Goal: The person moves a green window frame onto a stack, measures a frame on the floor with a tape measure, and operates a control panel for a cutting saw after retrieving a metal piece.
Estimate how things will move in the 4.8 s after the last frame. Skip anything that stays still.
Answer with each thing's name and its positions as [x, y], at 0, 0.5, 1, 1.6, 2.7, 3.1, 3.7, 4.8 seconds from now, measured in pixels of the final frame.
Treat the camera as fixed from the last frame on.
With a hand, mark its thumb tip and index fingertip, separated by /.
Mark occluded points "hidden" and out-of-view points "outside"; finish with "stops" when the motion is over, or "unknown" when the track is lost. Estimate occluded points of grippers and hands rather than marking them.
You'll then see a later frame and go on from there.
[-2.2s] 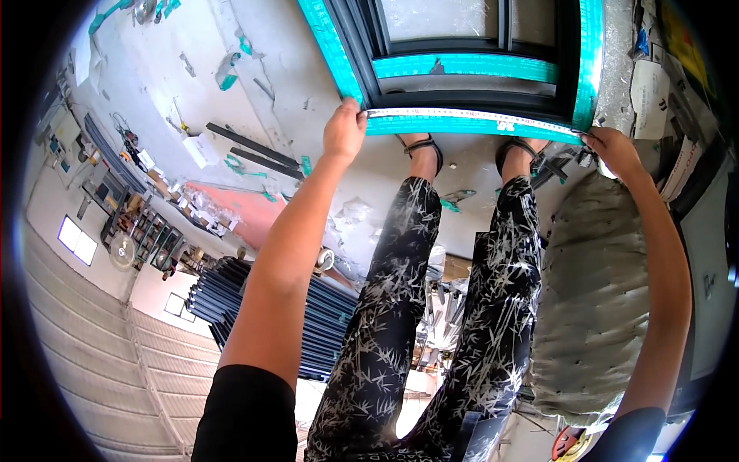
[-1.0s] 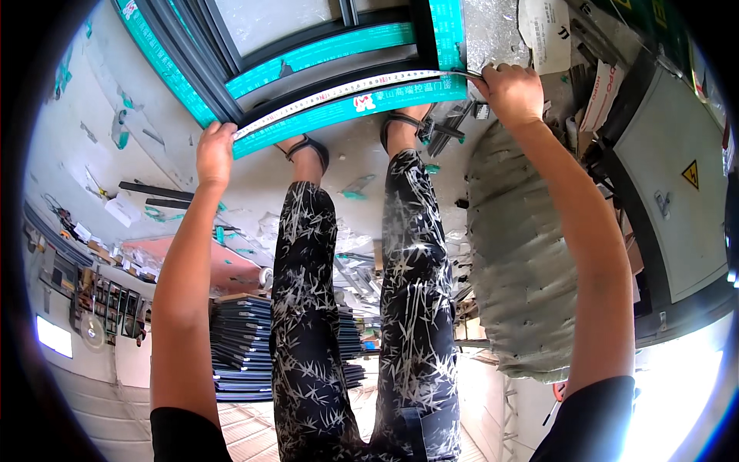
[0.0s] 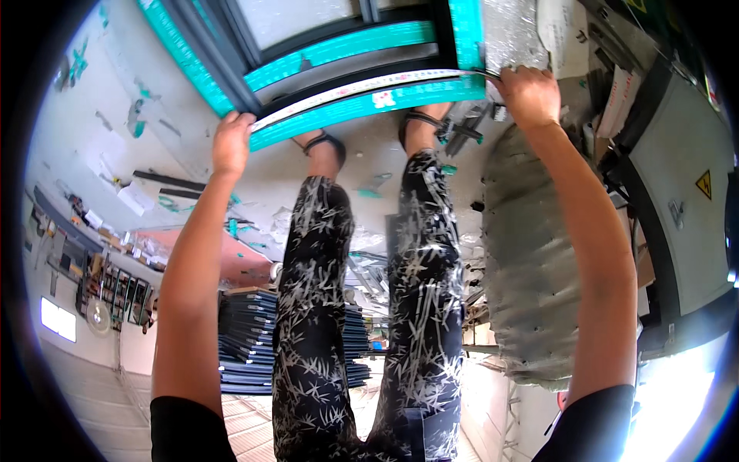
tape measure: [506, 79] [416, 245] [314, 337] [333, 305] [264, 351] [232, 447] outside outside
dark gray metal strip: [181, 194] [181, 194] [181, 194] [181, 194] [173, 349] [171, 438] outside hidden
left hand: [250, 126]/[253, 119] [300, 228]/[297, 224] [222, 307]/[204, 294] [246, 233]/[243, 227] [215, 333]/[227, 328] [203, 411]/[211, 403] outside unknown
right hand: [495, 80]/[511, 83] [416, 243]/[430, 238] [288, 309]/[296, 305] [330, 283]/[329, 282] [248, 335]/[253, 331] [205, 447]/[207, 435] outside outside

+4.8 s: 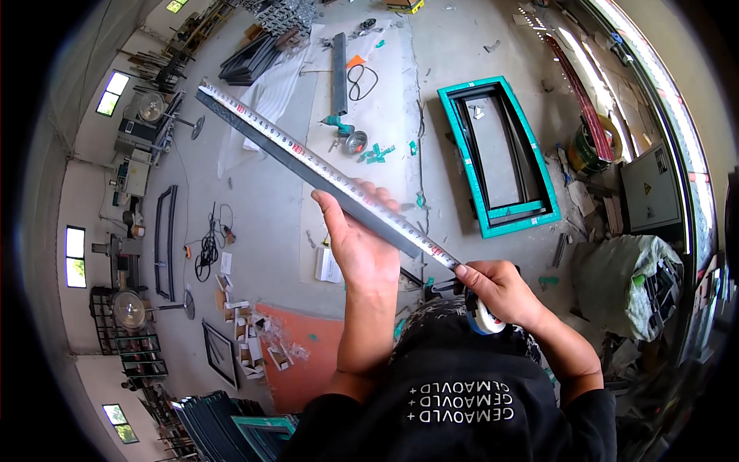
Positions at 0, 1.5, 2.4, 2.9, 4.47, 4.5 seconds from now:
tape measure: [484, 316] [479, 296] [612, 313] [577, 288] [431, 280] [430, 281]
dark gray metal strip: [307, 173] [463, 186] [629, 301] hidden hidden hidden
black metal strip: [411, 278] [411, 278] [411, 278] [411, 278] [385, 260] [384, 263]
left hand: [317, 194]/[360, 187] [445, 209]/[460, 228] [508, 289]/[500, 289] [469, 342]/[456, 341] [469, 330]/[459, 344] [468, 329]/[458, 343]
right hand: [461, 271]/[460, 280] [488, 250]/[466, 254] [620, 296]/[612, 301] [574, 267]/[575, 273] [419, 282]/[421, 278] [418, 282]/[420, 278]

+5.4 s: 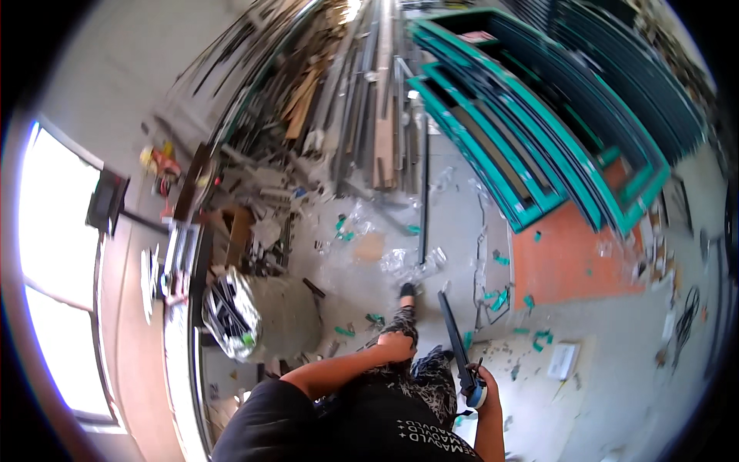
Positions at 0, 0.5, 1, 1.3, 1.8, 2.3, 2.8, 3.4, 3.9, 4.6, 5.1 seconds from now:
tape measure: [476, 394] [424, 315] [338, 240] [311, 195] [249, 159] [228, 176] [224, 187] [211, 195] [214, 168] [196, 177] [200, 182]
dark gray metal strip: hidden [231, 312] [231, 312] [231, 312] [231, 312] [245, 315] [212, 295] [183, 214] [179, 203] [149, 243] [185, 270]
black metal strip: [455, 341] [350, 291] [246, 236] [231, 195] [186, 162] [189, 182] [195, 187] [188, 186] stops
left hand: [415, 354]/[409, 345] [136, 283]/[132, 280] [168, 223]/[178, 214] [241, 261]/[241, 264] [248, 306]/[249, 314] [245, 308]/[243, 313] [210, 291]/[210, 297] [181, 207]/[186, 209] [179, 197]/[182, 201] [136, 256]/[142, 250] [167, 287]/[174, 283]
right hand: [482, 367]/[468, 367] [379, 290]/[377, 299] [282, 227]/[284, 237] [262, 190]/[265, 197] [215, 161]/[217, 165] [204, 180]/[209, 180] [206, 193]/[209, 192] [176, 209]/[187, 222] [191, 183]/[199, 193] [177, 192]/[183, 191] [178, 197]/[184, 196]

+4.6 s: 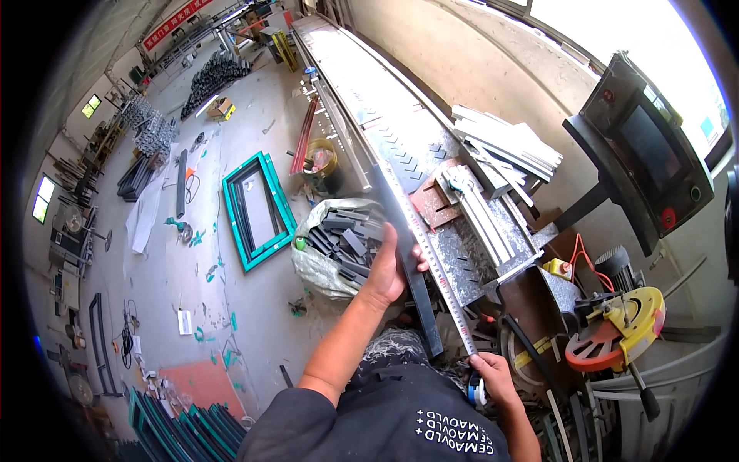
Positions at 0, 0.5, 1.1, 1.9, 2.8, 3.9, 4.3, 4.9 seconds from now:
tape measure: [477, 390] [475, 382] [435, 385] [435, 286] hidden [467, 274] stops
dark gray metal strip: [408, 260] [390, 260] [350, 251] stops
left hand: [385, 223]/[414, 233] [377, 221]/[388, 231] [406, 244]/[406, 248] [443, 259]/[441, 262] [522, 262]/[517, 258] [531, 271]/[524, 266] [528, 269]/[519, 265] [526, 268]/[518, 264]
right hand: [473, 359]/[465, 366] [479, 347]/[470, 356] [467, 349]/[457, 355] [450, 289]/[455, 293] [550, 361]/[559, 354] [565, 245]/[567, 239] [647, 193]/[669, 180] [649, 203]/[659, 184]

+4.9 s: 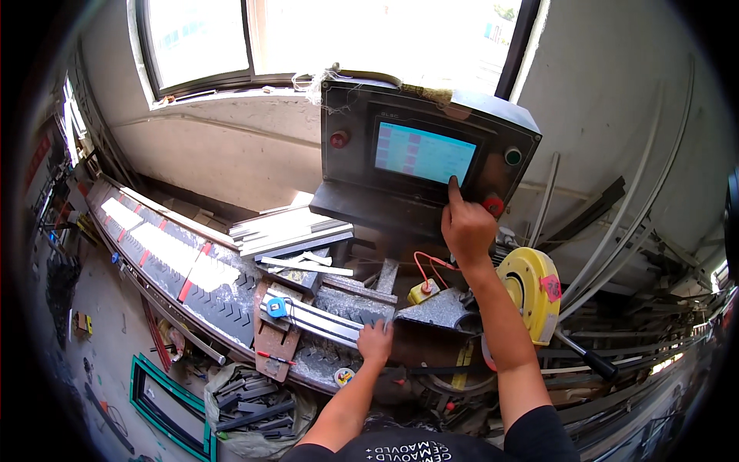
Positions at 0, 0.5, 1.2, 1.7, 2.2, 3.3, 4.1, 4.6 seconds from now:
left hand: [390, 325]/[381, 326] [390, 325]/[380, 327] [389, 325]/[381, 326] [389, 325]/[380, 327] [388, 325]/[379, 326] [387, 327]/[378, 328] [372, 318]/[364, 320] [357, 314]/[350, 311]
right hand: [456, 205]/[455, 179] [418, 197]/[410, 176] [416, 189]/[413, 161] [421, 193]/[418, 170] [428, 204]/[422, 184] [442, 213]/[436, 197] [461, 204]/[455, 194] [395, 387]/[395, 380]

